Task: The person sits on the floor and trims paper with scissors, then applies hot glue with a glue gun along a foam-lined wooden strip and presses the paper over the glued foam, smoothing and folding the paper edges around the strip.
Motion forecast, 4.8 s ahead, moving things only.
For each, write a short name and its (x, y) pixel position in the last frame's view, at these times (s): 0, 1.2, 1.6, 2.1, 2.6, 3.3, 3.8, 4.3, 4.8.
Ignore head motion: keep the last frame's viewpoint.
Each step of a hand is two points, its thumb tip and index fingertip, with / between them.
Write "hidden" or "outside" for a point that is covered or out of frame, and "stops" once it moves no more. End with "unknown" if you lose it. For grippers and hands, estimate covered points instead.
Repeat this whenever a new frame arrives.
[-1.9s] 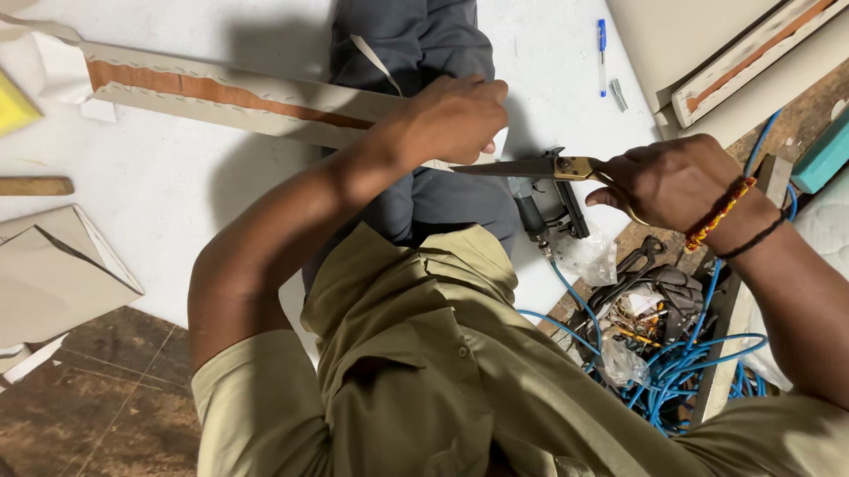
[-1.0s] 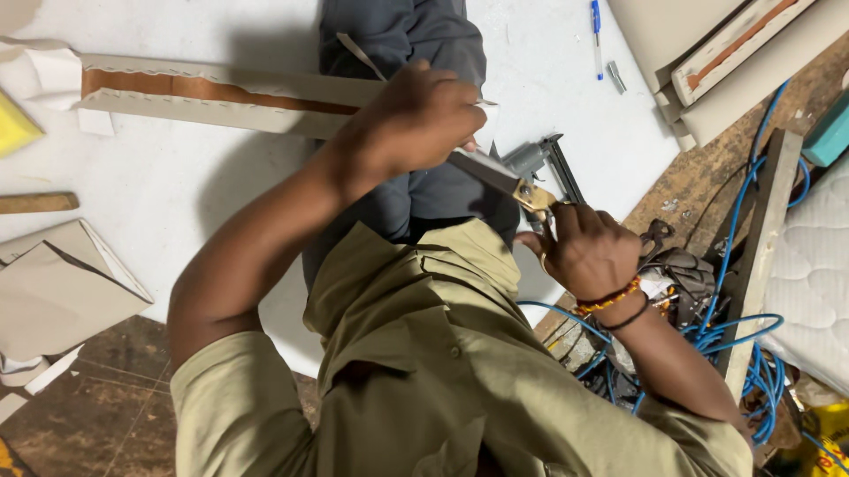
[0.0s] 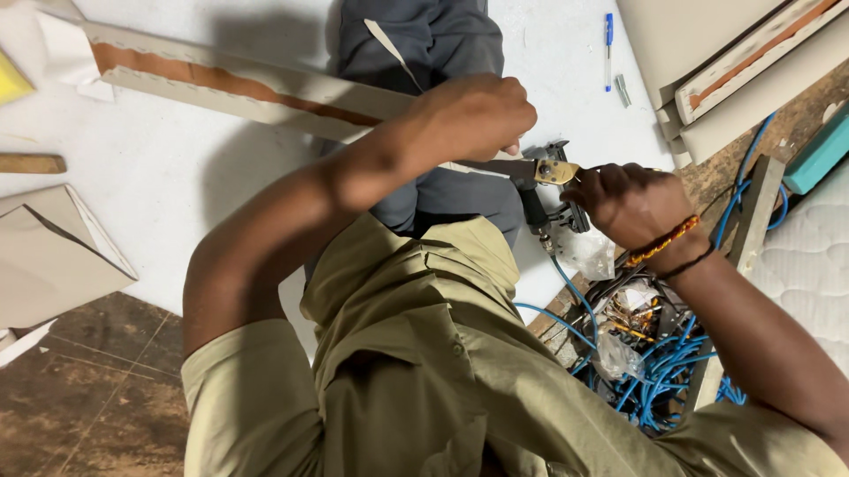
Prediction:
brass-handled scissors: (550, 171) (459, 143) (454, 142) (454, 134) (453, 146) (585, 201) (521, 251) (463, 246) (464, 234)
foam-lined wooden strip wrapped in beige covering: (281, 99) (292, 91) (291, 95) (290, 90) (281, 93) (289, 91) (295, 26) (317, 54) (312, 56)
left hand: (513, 140)/(509, 129) (540, 124)/(540, 118) (549, 154)/(547, 116) (551, 114)/(554, 104) (582, 118)/(590, 98) (394, 144)/(422, 80) (334, 106)/(374, 68) (393, 168)/(406, 165) (397, 172)/(411, 169)
right hand: (571, 193)/(595, 183) (530, 179)/(540, 185) (523, 174)/(522, 172) (499, 182)/(513, 169) (472, 192)/(497, 175) (587, 238)/(583, 254) (567, 290)/(538, 299) (492, 268)/(476, 289) (492, 263)/(480, 282)

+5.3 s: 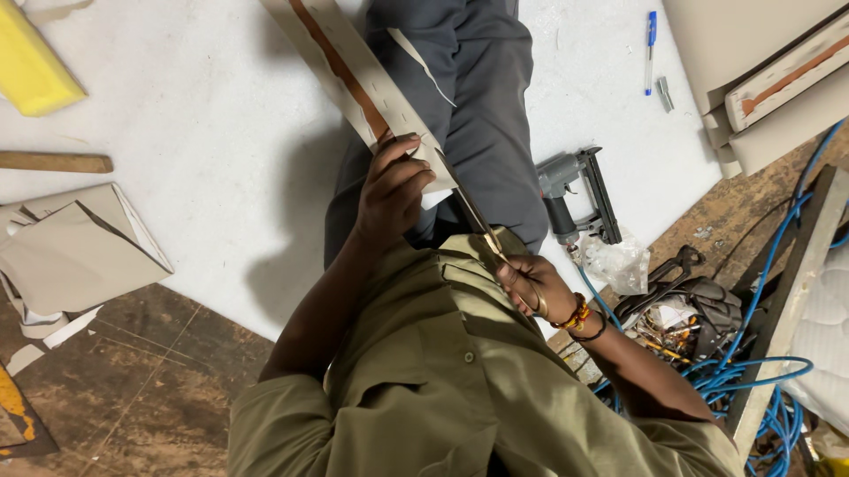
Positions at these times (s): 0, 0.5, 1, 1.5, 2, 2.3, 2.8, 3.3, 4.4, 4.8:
brass-handled scissors: (492, 241) (525, 241) (523, 176) (531, 177) (499, 230) (475, 200) (465, 192) (490, 192) (444, 176) (446, 173)
foam-lined wooden strip wrapped in beige covering: (338, 69) (338, 55) (356, 52) (360, 51) (351, 72) (351, 64) (354, 68) (344, 74) (316, 63) (322, 63)
small white offcut with a thin tail: hidden (444, 141) (474, 144) (490, 136) (412, 196) (430, 195) (426, 200) (393, 188) (375, 203) (291, 198)
left hand: (422, 175)/(431, 175) (433, 143)/(432, 130) (471, 138)/(472, 128) (490, 125)/(485, 113) (413, 192)/(413, 182) (435, 202)/(430, 194) (446, 213)/(442, 207) (404, 227)/(397, 219) (385, 240)/(377, 228) (358, 251)/(356, 230)
right hand: (502, 268)/(509, 292) (518, 288)/(551, 274) (512, 214)/(559, 200) (534, 210)/(560, 196) (538, 250)/(530, 278) (514, 196)/(507, 244) (502, 186)/(511, 231) (532, 201)/(530, 237) (483, 162)/(486, 216) (477, 175)/(499, 211)

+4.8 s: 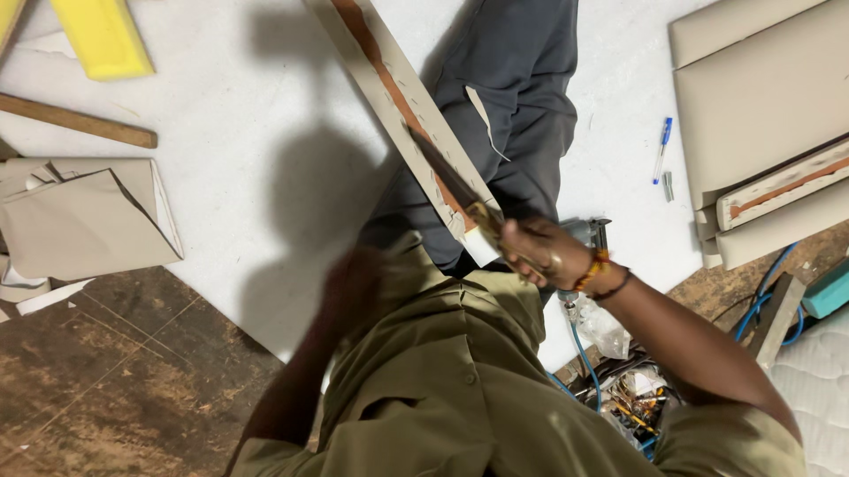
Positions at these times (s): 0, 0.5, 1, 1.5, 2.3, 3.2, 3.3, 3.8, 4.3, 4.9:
brass-handled scissors: (480, 216) (609, 120) (588, 129) (596, 146) stops
foam-lined wooden strip wrapped in beige covering: (390, 90) (390, 90) (389, 89) (378, 59) (544, 27) (555, 68) (560, 72) (573, 81) (582, 80) (560, 92)
small white offcut with a thin tail: (337, 211) (248, 189) stops
left hand: (379, 271)/(382, 251) (376, 210)/(373, 171) (435, 171)/(408, 113) (394, 60)/(384, 42) (509, 162)/(506, 98) (553, 64)/(557, 5) (553, 68)/(556, 9) (549, 82)/(553, 13) (564, 123)/(552, 109) (539, 132)/(524, 118)
right hand: (510, 224)/(521, 260) (580, 128)/(588, 157) (564, 150)/(581, 145) (493, 216)/(507, 192) (544, 126)/(574, 74) (545, 169)/(569, 119) (557, 163)/(583, 113) (666, 90)/(714, 42) (655, 122)/(736, 82) (640, 162)/(724, 118)

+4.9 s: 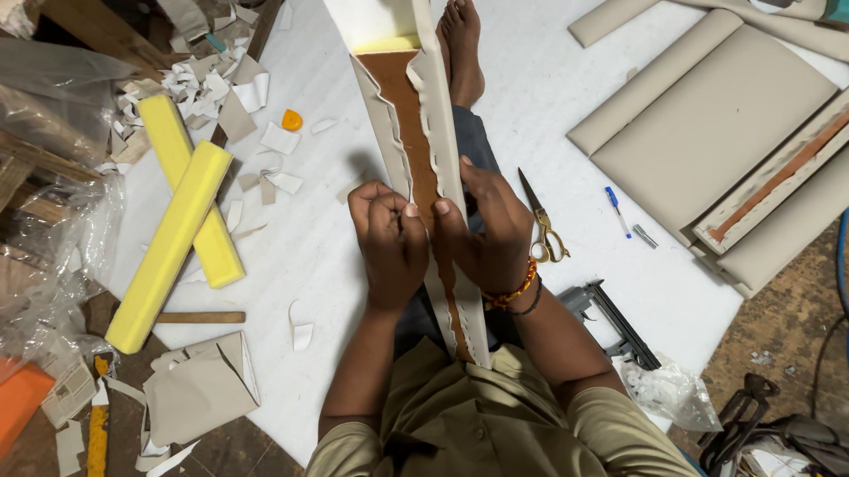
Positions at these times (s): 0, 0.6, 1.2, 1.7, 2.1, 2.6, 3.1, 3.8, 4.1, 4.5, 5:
foam-lined wooden strip wrapped in beige covering: (424, 188) (414, 192) (415, 198) (418, 202) (419, 205) (418, 206) (423, 202) (433, 202) (438, 202) (445, 201) (431, 205)
left hand: (411, 209)/(405, 206) (399, 204)/(393, 201) (396, 215)/(393, 213) (398, 226)/(393, 223) (397, 228)/(395, 226) (396, 230)/(392, 226) (419, 224)/(399, 225) (415, 224)/(394, 211) (415, 228)/(399, 217) (415, 233)/(396, 218) (372, 218)/(382, 197)
right hand: (444, 198)/(459, 162) (435, 200)/(453, 167) (436, 209)/(456, 175) (441, 209)/(459, 175) (440, 211)/(458, 174) (441, 211)/(457, 173) (448, 211)/(462, 173) (458, 216)/(469, 174) (464, 216)/(472, 175) (479, 212)/(483, 174) (465, 206)/(466, 171)

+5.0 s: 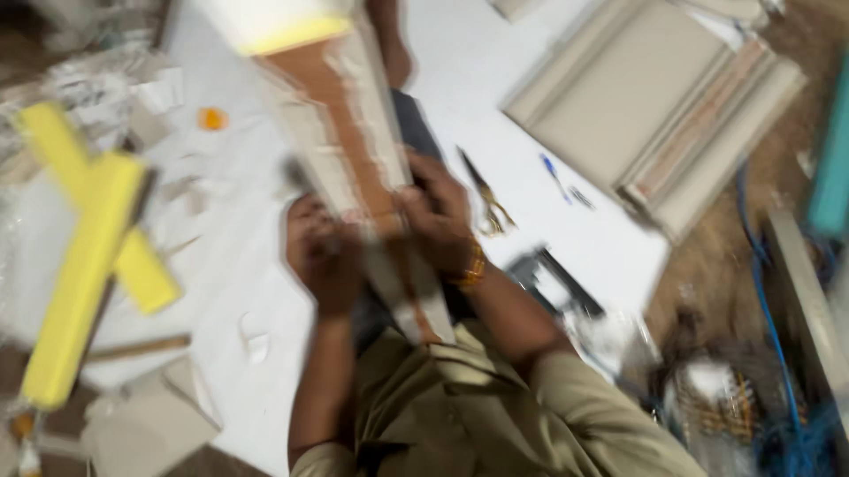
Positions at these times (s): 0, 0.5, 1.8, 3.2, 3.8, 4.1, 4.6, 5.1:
foam-lined wooden strip wrapped in beige covering: (371, 192) (320, 198) (374, 175) (361, 179) (384, 186) (264, 218) (330, 159) (380, 214)
left hand: (310, 214)/(318, 191) (297, 210)/(316, 170) (351, 195)/(366, 177) unknown
right hand: (405, 189)/(401, 153) (375, 245)/(374, 210) (404, 219)/(410, 181) (418, 282)/(411, 262) (410, 145)/(378, 142) (358, 221)/(341, 241) (409, 225)/(412, 192) (417, 259)/(398, 236)

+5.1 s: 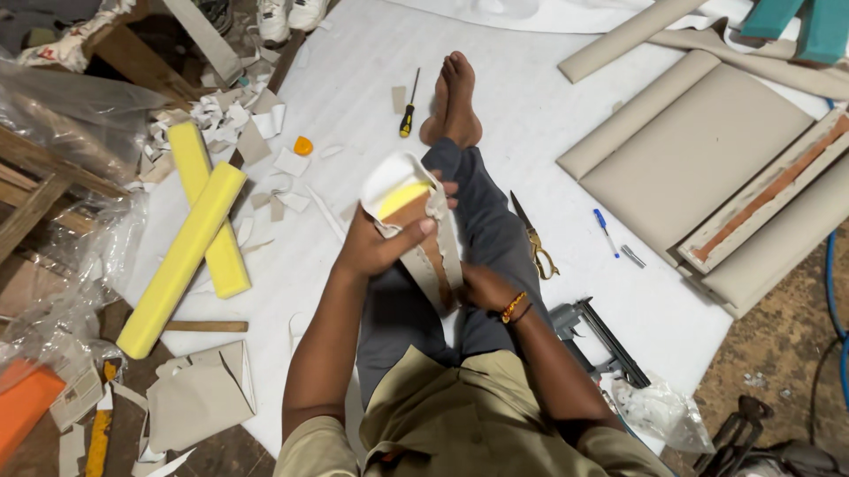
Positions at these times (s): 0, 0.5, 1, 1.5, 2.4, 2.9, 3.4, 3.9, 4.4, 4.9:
foam-lined wooden strip wrapped in beige covering: (424, 238) (436, 268) (455, 238) (473, 292) (476, 315) stops
left hand: (431, 225)/(435, 174) (461, 279)/(432, 211) (510, 232)/(410, 182) (485, 358)/(461, 318) (489, 420)/(486, 420) (522, 442)/(527, 423) (530, 455)/(522, 448) (516, 460)/(523, 441) (527, 455)/(513, 442) (501, 419)/(492, 413)
right hand: (455, 290)/(441, 265) (459, 301)/(439, 293) (469, 273)/(461, 242) (481, 271)/(463, 255) (535, 414)/(529, 399) (533, 413)/(526, 398) (519, 426)/(515, 416) (524, 418)/(516, 415) (520, 430)/(513, 415) (511, 421)/(508, 415)

